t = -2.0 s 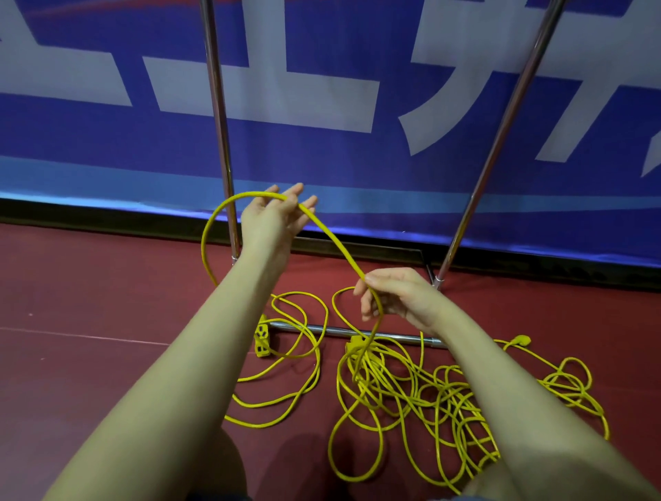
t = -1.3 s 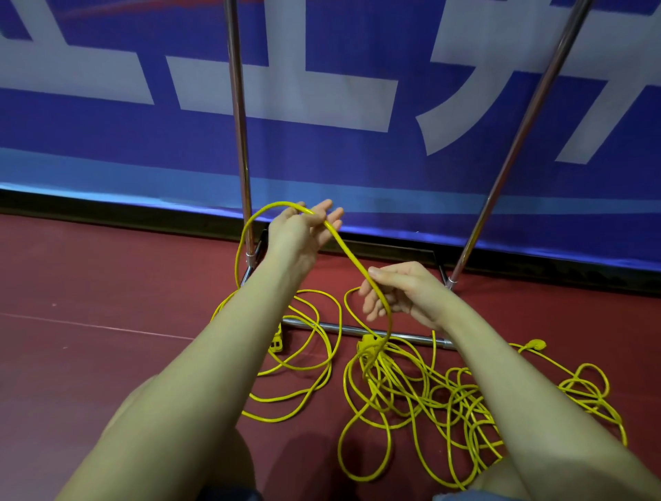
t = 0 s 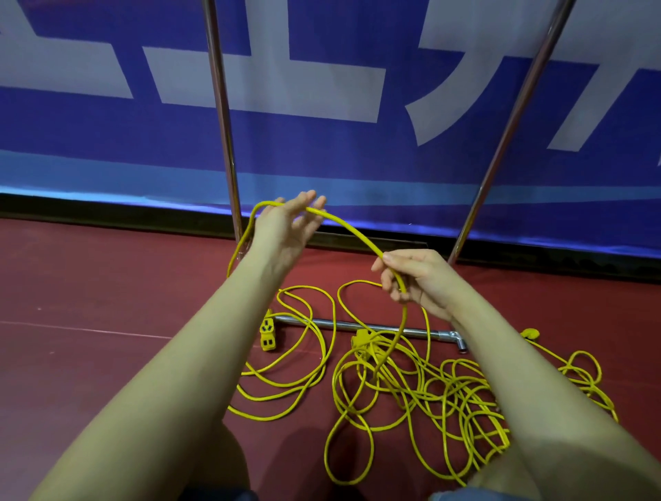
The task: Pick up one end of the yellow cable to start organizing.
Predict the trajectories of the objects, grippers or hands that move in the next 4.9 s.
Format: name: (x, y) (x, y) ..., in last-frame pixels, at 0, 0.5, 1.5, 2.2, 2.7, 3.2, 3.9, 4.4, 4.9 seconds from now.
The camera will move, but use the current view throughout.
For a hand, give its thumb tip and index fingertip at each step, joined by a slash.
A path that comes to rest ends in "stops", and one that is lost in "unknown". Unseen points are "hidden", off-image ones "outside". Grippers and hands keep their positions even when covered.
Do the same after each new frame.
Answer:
long yellow extension cable: (388, 351) (380, 351) (380, 347) (383, 356) (378, 353) (375, 345) (363, 347) (368, 348) (359, 349)
left hand: (312, 201)/(297, 197) (301, 196)/(279, 181) (301, 201)/(281, 186) (308, 201)/(288, 185) (348, 231)/(334, 211) (301, 179)/(287, 170) (333, 183)/(315, 166) (348, 215)/(335, 214) (305, 188)/(286, 168)
right hand: (380, 257)/(372, 271) (369, 255)/(364, 283) (368, 271)/(362, 289) (363, 268)/(365, 301) (362, 267)/(355, 289) (367, 261)/(364, 275) (370, 244)/(364, 264) (363, 250)/(358, 268) (348, 280)/(342, 294)

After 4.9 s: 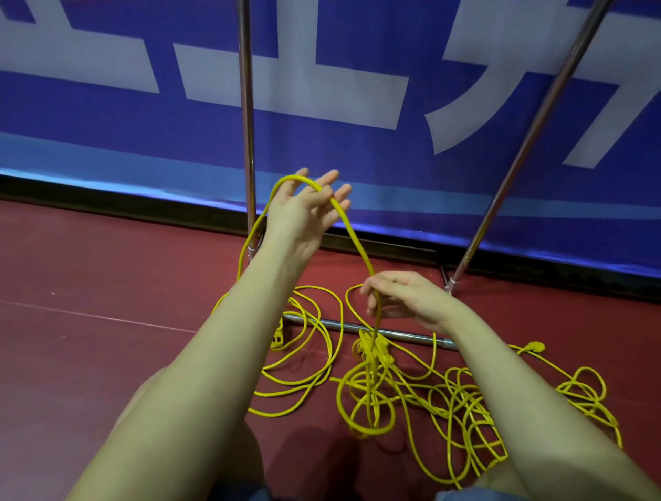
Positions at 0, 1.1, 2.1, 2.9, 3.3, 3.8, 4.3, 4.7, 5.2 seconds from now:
long yellow extension cable: (376, 349) (381, 349) (379, 341) (384, 340) stops
left hand: (332, 189)/(313, 169) (364, 230)/(357, 217) (334, 180)/(333, 176) (334, 189)/(327, 182) (375, 226)/(364, 215) (344, 194)/(335, 187) (368, 198)/(359, 188) (356, 197)/(348, 187) (354, 200)/(353, 200)
right hand: (366, 281)/(360, 295) (379, 259)/(371, 277) (377, 261)/(365, 276) (378, 265)/(371, 277) (387, 253)/(380, 268) (379, 264)/(372, 269) (383, 260)/(376, 255) (380, 266)/(365, 272) (380, 269)/(375, 278)

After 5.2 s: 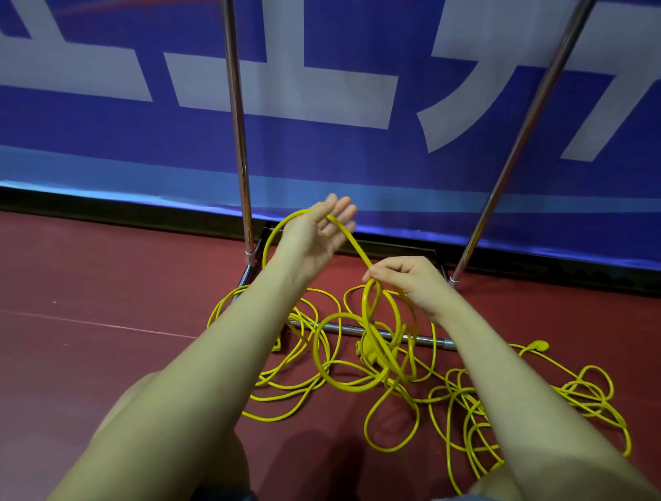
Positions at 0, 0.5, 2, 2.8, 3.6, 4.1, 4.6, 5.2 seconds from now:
long yellow extension cable: (376, 343) (372, 346) (382, 352) (396, 343) (388, 348) (378, 351) (401, 346) (383, 351)
left hand: (339, 201)/(340, 201) (330, 201)/(325, 191) (316, 208)/(321, 204) (359, 226)/(346, 214) (355, 229)/(342, 199) (359, 225)/(341, 202) (314, 213)/(301, 194) (308, 201)/(296, 194)
right hand: (367, 271)/(362, 280) (378, 244)/(352, 292) (370, 265)/(359, 282) (370, 261)/(357, 277) (356, 265)/(346, 275) (365, 266)/(356, 277) (373, 267)/(355, 281) (363, 274)/(346, 288)

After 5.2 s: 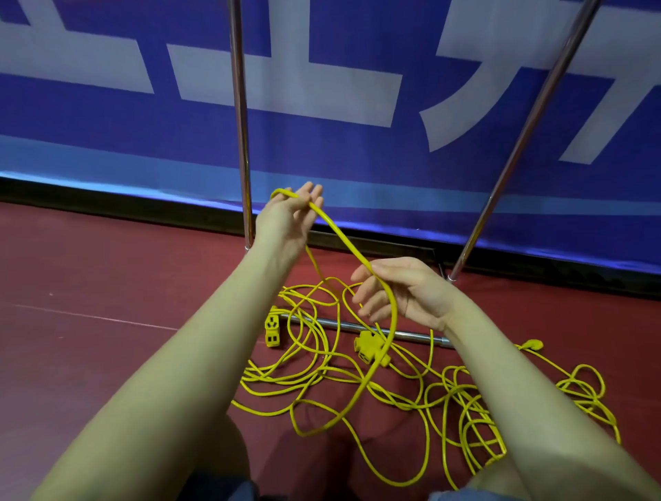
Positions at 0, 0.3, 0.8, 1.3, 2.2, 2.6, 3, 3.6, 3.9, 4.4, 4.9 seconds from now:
long yellow extension cable: (386, 346) (378, 345) (381, 348) (401, 347) (400, 346) (379, 346) (378, 348) (404, 346) (396, 344) (402, 342) (403, 346)
left hand: (313, 197)/(302, 190) (345, 209)/(335, 192) (329, 208)/(314, 199) (303, 206)/(305, 201) (326, 204)/(319, 199) (324, 205)/(313, 193) (355, 226)/(341, 212) (341, 211)/(327, 205) (348, 226)/(332, 199) (353, 219)/(344, 207) (331, 215)/(331, 213)
right hand: (369, 270)/(351, 284) (371, 260)/(358, 271) (372, 262)/(358, 271) (374, 265)/(359, 283) (373, 266)/(360, 279) (370, 262)/(355, 279) (368, 265)/(354, 276) (369, 265)/(359, 276) (363, 262)/(352, 277) (364, 262)/(354, 277) (363, 269)/(353, 286)

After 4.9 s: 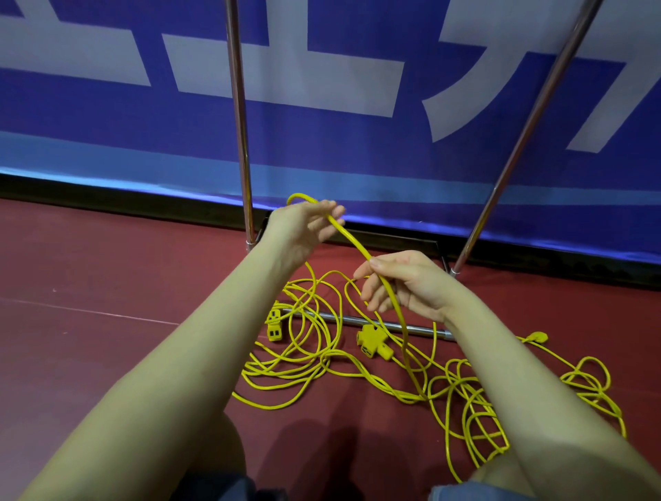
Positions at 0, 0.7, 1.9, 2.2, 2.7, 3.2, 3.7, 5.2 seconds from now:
long yellow extension cable: (405, 341) (398, 342) (405, 341) (407, 338) (404, 339) (392, 340) (396, 342) (383, 335)
left hand: (332, 208)/(331, 206) (336, 209)/(337, 205) (323, 208)/(313, 182) (349, 203)/(341, 193) (315, 199)/(299, 182) (352, 221)/(334, 192) (324, 209)/(302, 197) (338, 207)/(325, 199)
right hand: (364, 263)/(354, 280) (364, 263)/(352, 278) (372, 262)/(360, 287) (375, 260)/(364, 271) (375, 261)/(360, 285) (366, 252)/(351, 267) (368, 263)/(355, 272) (373, 261)/(365, 270)

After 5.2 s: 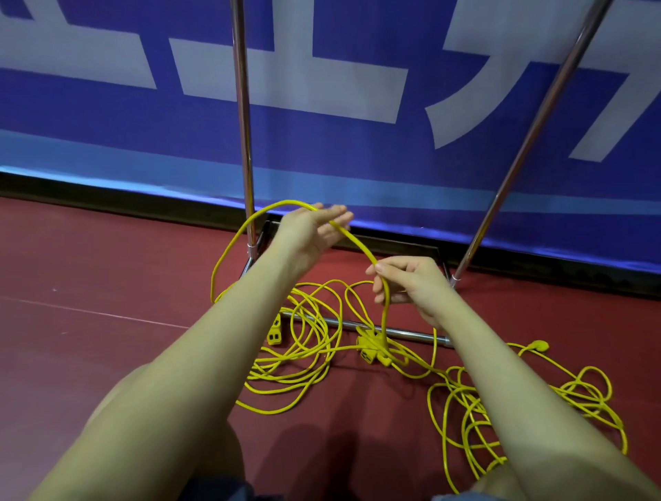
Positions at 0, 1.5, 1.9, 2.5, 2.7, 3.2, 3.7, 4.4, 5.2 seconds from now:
long yellow extension cable: (383, 341) (379, 336) (375, 340) (374, 336) (375, 338) (370, 335) (378, 334) (364, 332) (377, 341)
left hand: (341, 212)/(327, 204) (347, 212)/(350, 213) (324, 201)/(329, 199) (350, 225)/(342, 192) (342, 215)/(329, 182) (362, 219)/(353, 194) (361, 227)/(354, 213) (347, 211)/(336, 195) (324, 200)/(306, 182)
right hand: (374, 267)/(366, 275) (366, 272)/(359, 283) (367, 269)/(355, 286) (367, 265)/(353, 281) (368, 277)/(355, 281) (367, 272)/(357, 273) (365, 277)/(355, 283) (369, 259)/(358, 282) (384, 255)/(375, 278)

